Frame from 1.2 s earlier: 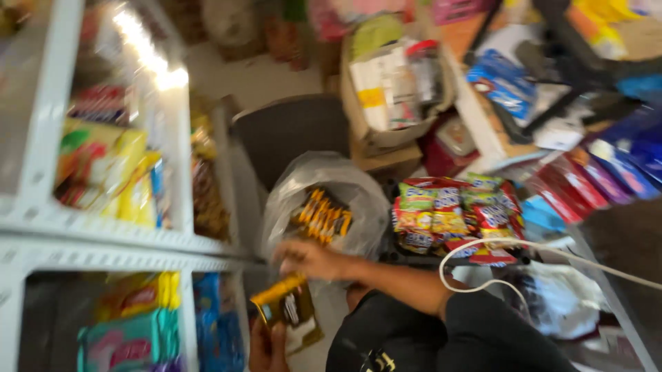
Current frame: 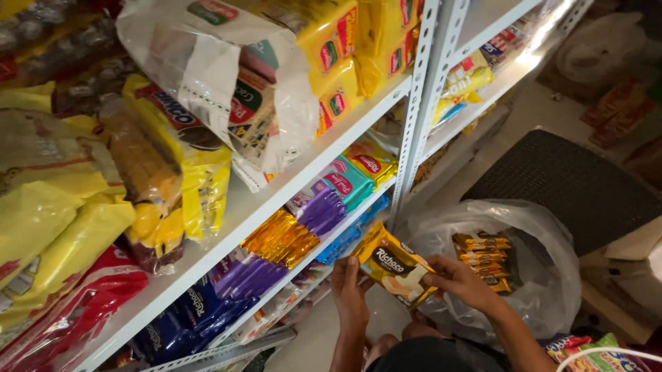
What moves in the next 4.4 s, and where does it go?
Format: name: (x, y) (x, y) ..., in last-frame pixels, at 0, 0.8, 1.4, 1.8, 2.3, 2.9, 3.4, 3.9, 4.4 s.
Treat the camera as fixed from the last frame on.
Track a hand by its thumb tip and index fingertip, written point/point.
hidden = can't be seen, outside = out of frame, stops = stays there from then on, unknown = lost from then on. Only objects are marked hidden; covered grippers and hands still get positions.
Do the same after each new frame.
brown and gold Richoco wafer pack: (395, 267) (355, 172) (336, 170) (336, 174) (333, 161) stops
left hand: (352, 260)/(356, 257) (347, 299)/(350, 290) (344, 302)/(346, 295) (344, 303)/(346, 298) (326, 293)/(326, 289) (363, 282)/(365, 277) (385, 290)/(385, 289) (388, 297)/(384, 298) (385, 306)/(384, 306)
right hand: (426, 278)/(418, 268) (384, 180)/(379, 177) (353, 170)/(353, 166) (353, 171)/(352, 167) (364, 190)/(365, 180) (421, 284)/(440, 261) (409, 277)/(421, 266) (433, 282)/(430, 281) (434, 272)/(437, 273)

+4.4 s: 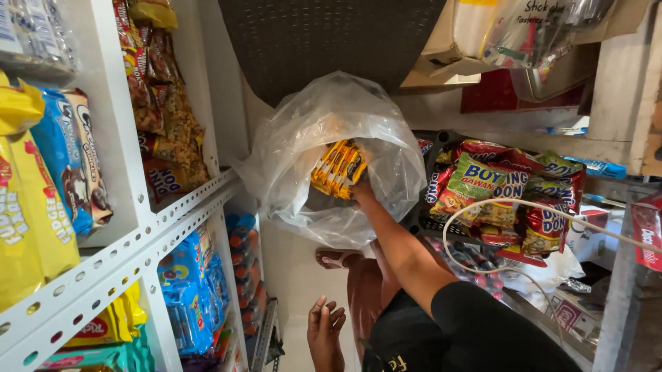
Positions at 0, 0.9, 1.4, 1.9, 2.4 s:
brown and gold Richoco wafer pack: (352, 173) (354, 209) (315, 283) (358, 330) outside
left hand: (323, 307)/(324, 298) (307, 315)/(309, 301) (283, 277)/(272, 259) (313, 291)/(305, 274) (338, 318)/(332, 320)
right hand: (348, 185)/(351, 182) (355, 208)/(350, 211) (328, 277)/(324, 267) (342, 279)/(338, 256) (338, 308)/(339, 293)

